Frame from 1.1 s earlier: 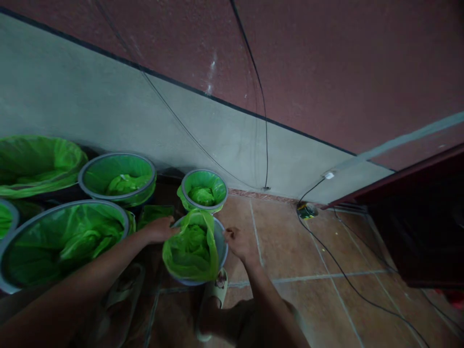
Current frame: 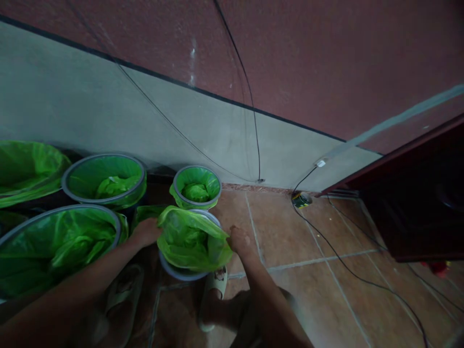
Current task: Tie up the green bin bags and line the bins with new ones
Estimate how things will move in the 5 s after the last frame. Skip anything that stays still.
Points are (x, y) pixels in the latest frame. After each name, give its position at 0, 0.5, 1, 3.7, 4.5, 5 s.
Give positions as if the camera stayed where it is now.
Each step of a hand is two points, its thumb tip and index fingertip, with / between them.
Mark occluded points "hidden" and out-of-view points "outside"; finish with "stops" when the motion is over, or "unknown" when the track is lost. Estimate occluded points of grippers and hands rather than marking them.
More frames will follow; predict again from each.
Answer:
green drawstring bin bag: (194, 240) (193, 245) (200, 240) (201, 255) (195, 246) (196, 240)
left hand: (167, 225)/(162, 227) (164, 212)/(169, 214) (161, 193)/(167, 190) (191, 237)/(191, 239) (178, 235)/(175, 233) (165, 223)/(166, 226)
right hand: (230, 240)/(230, 234) (218, 233)/(217, 233) (246, 234)/(238, 233) (206, 232)/(204, 236) unknown

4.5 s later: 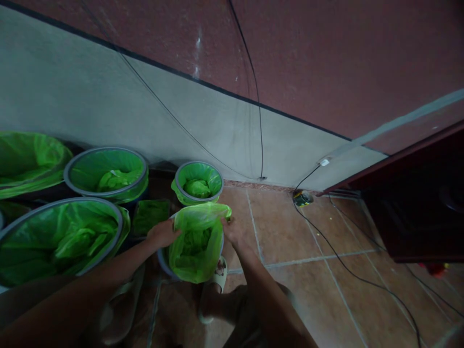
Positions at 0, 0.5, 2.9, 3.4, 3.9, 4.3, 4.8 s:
green drawstring bin bag: (196, 242) (197, 236) (190, 247) (188, 248) (188, 247) (189, 247) (189, 242)
left hand: (180, 230)/(176, 228) (166, 218)/(167, 221) (207, 224)/(206, 233) (200, 224)/(198, 230) (198, 222)/(206, 224) (197, 218)/(204, 219) (193, 218)/(189, 225)

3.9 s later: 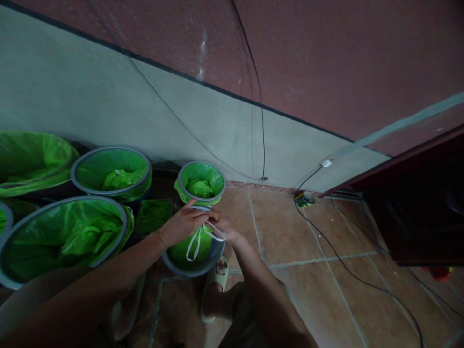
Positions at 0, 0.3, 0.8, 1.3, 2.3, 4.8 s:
left hand: (201, 222)/(209, 224) (200, 218)/(206, 219) (196, 217)/(192, 224) unknown
right hand: (200, 225)/(199, 226) (206, 216)/(203, 217) (227, 218)/(225, 221) (224, 225)/(221, 227) (204, 220)/(206, 227) (205, 211)/(204, 210)

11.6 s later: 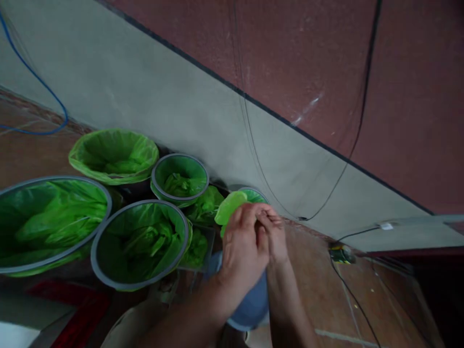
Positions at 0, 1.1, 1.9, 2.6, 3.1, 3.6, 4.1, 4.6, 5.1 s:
green drawstring bin bag: (231, 207) (286, 287) (280, 286) (278, 291) (297, 286) (307, 281) (301, 283) (303, 306) (310, 301)
left hand: (260, 232)/(263, 208) (291, 266)/(269, 254) (273, 267)/(265, 260) (279, 272)/(273, 273) (248, 250)/(247, 245) (279, 239)/(280, 246) (285, 231)/(280, 231) (310, 275)/(304, 275) (261, 318)/(259, 317)

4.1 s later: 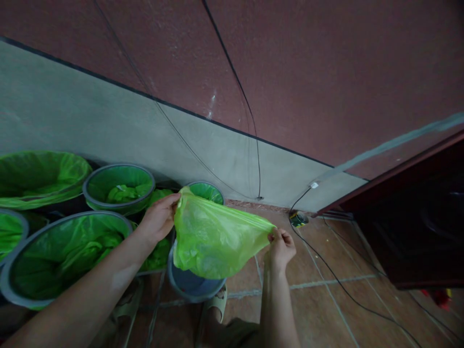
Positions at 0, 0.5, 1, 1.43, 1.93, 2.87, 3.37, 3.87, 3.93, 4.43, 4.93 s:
green drawstring bin bag: (216, 237) (210, 249) (226, 248) (234, 254) (223, 236) (220, 238) (141, 258) (95, 320) (99, 319) outside outside
left hand: (185, 197)/(185, 199) (210, 223)/(210, 227) (192, 278)/(187, 276) (183, 232)/(186, 236) (180, 201)/(180, 193) (169, 200)/(171, 193) (87, 240)/(99, 244) outside/(45, 296) outside/(50, 301) outside outside
right hand: (275, 229)/(277, 233) (228, 225)/(227, 216) (284, 227)/(281, 229) (306, 242)/(305, 242) (299, 244)/(301, 245) (303, 235)/(301, 235) (163, 343)/(149, 346) outside outside (173, 292)/(182, 274) unknown

